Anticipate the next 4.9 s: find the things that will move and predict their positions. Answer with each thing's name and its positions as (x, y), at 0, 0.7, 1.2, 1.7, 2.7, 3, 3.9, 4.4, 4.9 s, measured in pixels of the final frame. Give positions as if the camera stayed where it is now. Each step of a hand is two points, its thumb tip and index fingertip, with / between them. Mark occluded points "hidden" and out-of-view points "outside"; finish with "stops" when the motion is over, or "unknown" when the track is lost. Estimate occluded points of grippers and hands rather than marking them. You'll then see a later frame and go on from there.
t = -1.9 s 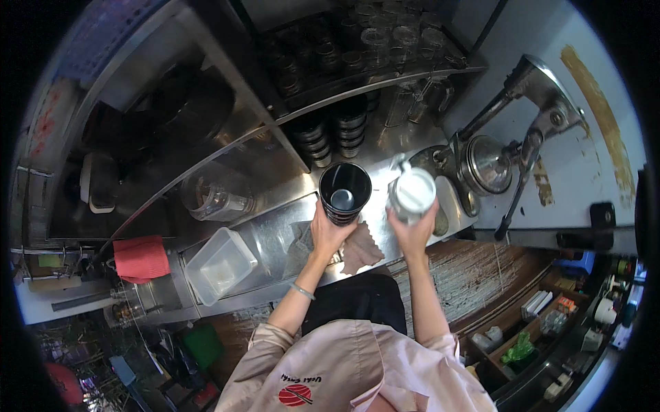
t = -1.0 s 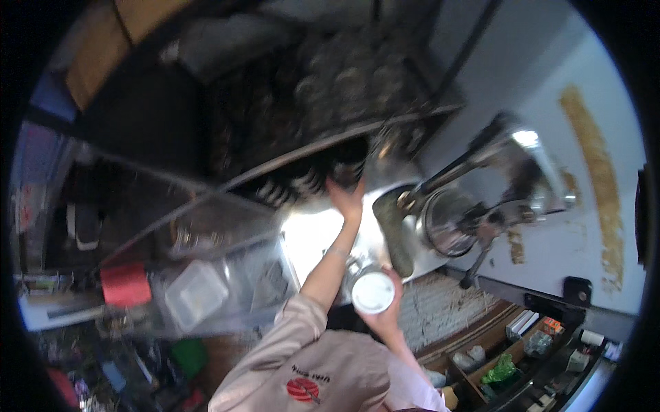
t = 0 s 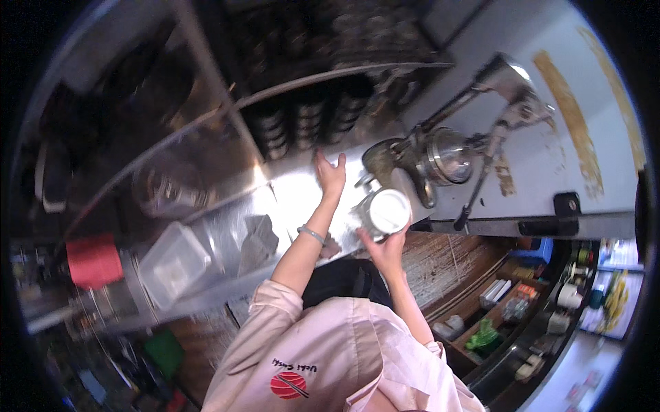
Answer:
clear pitcher with white lid: (382, 212) (360, 176) stops
left hand: (341, 155)/(319, 148) (239, 313)/(238, 306) (251, 307)/(250, 302) (264, 310)/(260, 306) (252, 347)/(247, 346) (219, 379)/(218, 377) (66, 283)/(59, 274) (59, 303)/(61, 309) (88, 340)/(88, 348)
right hand: (359, 233)/(400, 205) (405, 200)/(427, 190) (374, 137)/(370, 127) (337, 139)/(347, 117) (278, 279)/(282, 274) (215, 356)/(209, 355) (83, 316)/(73, 302) (98, 401)/(85, 387) outside/(122, 409)

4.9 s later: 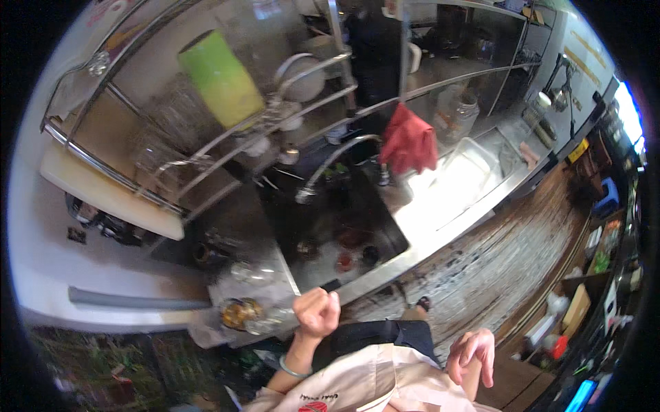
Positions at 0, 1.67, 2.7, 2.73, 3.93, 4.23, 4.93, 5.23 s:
smoky clear juicer bowl with spouts: hidden (511, 70) (522, 160) (521, 158) (538, 198) (400, 191) (421, 242) (419, 272)
left hand: (332, 292)/(321, 313) (506, 164)/(488, 160) (501, 175)/(487, 166) (501, 174)/(487, 165) (500, 216)/(480, 206) (432, 229)/(420, 215) (381, 227)/(380, 210) (421, 252)/(424, 237)
right hand: (490, 384)/(462, 365) (518, 89)/(522, 76) (542, 143)/(540, 137) (543, 142)/(541, 136) (573, 166)/(564, 151) (522, 250)/(506, 236) (436, 290)/(403, 282) (437, 233)/(411, 258)

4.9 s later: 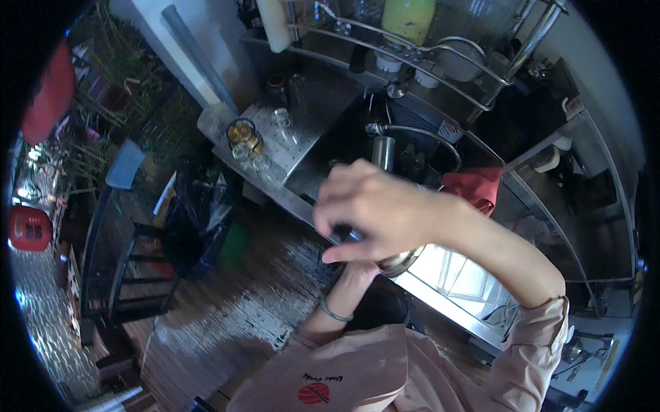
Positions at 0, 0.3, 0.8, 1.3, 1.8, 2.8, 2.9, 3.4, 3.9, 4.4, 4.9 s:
smoky clear juicer bowl with spouts: (387, 242) (358, 255) (477, 251) (555, 273) (511, 293) (513, 359) (509, 390) (509, 387) (488, 319) (507, 313) (507, 313)
amber juicer strainer basket: (243, 134) (243, 134) (243, 134) (243, 134) (252, 131) (257, 128) (255, 124) (227, 65) (477, 323) (467, 331) (522, 344)
left hand: (384, 205)/(399, 199) (380, 256)/(395, 253) (249, 203)/(247, 196) (259, 142)/(245, 120) (266, 146)/(255, 118) (270, 143)/(264, 114) (268, 139)/(261, 110) (211, 68)/(194, 46) (393, 270)/(418, 239) (453, 296)/(458, 312) (507, 306)/(509, 322)
right hand: (344, 267)/(338, 230) (400, 243)/(362, 220) (503, 233)/(508, 189) (550, 277)/(563, 258) (529, 306)/(545, 292) (516, 368)/(532, 359) (513, 386)/(529, 377) (478, 409)/(490, 409) (485, 338)/(487, 337) (501, 343)/(509, 347) (521, 350)/(527, 339)

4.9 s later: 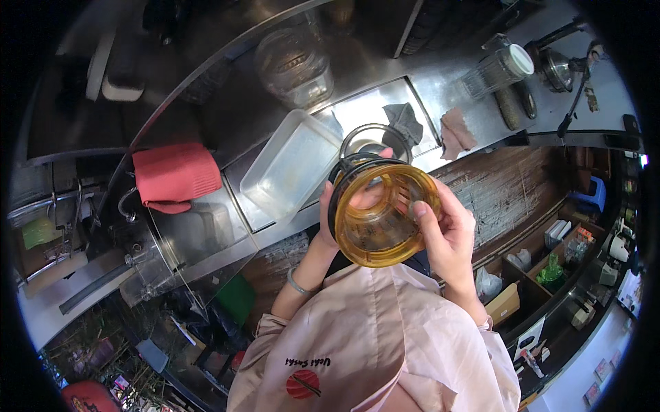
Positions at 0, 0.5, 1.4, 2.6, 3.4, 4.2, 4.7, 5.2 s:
smoky clear juicer bowl with spouts: (374, 147) (374, 147) (374, 147) (374, 147) hidden (383, 168) (387, 173) (389, 173)
amber juicer strainer basket: (382, 213) (430, 173) (459, 175) (446, 181) (368, 162) (384, 169) (386, 173) (389, 173)
left hand: (322, 177)/(385, 160) (360, 142)/(385, 123) (421, 213)/(393, 113) (410, 194)/(396, 143) (346, 137)/(355, 110) (382, 147)/(380, 137) (384, 153)/(389, 141) (387, 154)/(388, 143)
right hand: (416, 202)/(415, 171) (464, 194)/(471, 169) (514, 209)/(492, 163) (493, 195)/(484, 163) (416, 154)/(415, 110) (407, 165)/(408, 152) (409, 174)/(408, 148) (411, 177)/(407, 148)

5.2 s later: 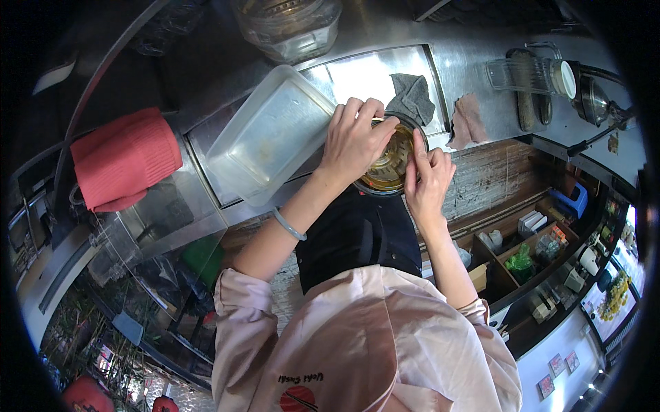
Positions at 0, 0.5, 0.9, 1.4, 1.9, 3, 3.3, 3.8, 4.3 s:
smoky clear juicer bowl with spouts: (388, 156) (383, 146) (382, 152) (339, 195) (284, 204) (306, 192) (304, 196) (287, 201) (316, 218)
amber juicer strainer basket: (388, 156) (383, 145) (383, 152) (343, 193) (284, 201) (299, 191) (303, 193) (288, 201) (314, 217)
black juicer auger: hidden hidden hidden hidden hidden (221, 346) (211, 318) (281, 214) (321, 226)
left hand: (390, 135)/(394, 122) (366, 132)/(352, 110) (357, 130)/(352, 117) (279, 161)/(316, 140) (245, 208)/(259, 185) (242, 185)/(270, 158) (248, 194)/(281, 166) (245, 210)/(271, 187) (284, 193)/(314, 175)
right hand: (412, 163)/(415, 131) (412, 168)/(425, 156) (409, 174)/(420, 155) (420, 203)/(404, 144) unknown

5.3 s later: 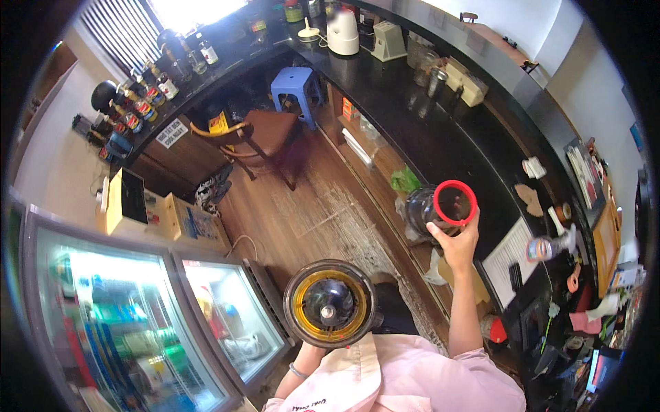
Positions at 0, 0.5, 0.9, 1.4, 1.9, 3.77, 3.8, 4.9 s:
smoky clear juicer bowl with spouts: (330, 304) (299, 93) (303, 43) (307, 24) (313, 13) (337, 6) stops
amber juicer strainer basket: (330, 305) (297, 96) (302, 44) (306, 23) (312, 7) (338, 5) (338, 5) hidden
black juicer auger: (330, 305) (295, 91) (300, 40) (305, 21) (314, 3) (339, 5) (339, 5) hidden
juicer hopper lid with red rim: (440, 208) (409, 106) (415, 127) (342, 1) hidden (410, 117) (409, 115) outside
left hand: (316, 284)/(331, 262) (294, 93)/(309, 90) (303, 41)/(319, 48) (308, 21)/(326, 30) (308, 19)/(330, 25) (328, 3)/(334, 1) (328, 3)/(334, 1) (340, 8)/(339, 4)
right hand: (432, 226)/(462, 199) (402, 119)/(430, 113) (398, 138)/(426, 143) (317, 15)/(340, 14) outside/(330, 9) (396, 107)/(428, 102) (396, 105)/(425, 101) outside

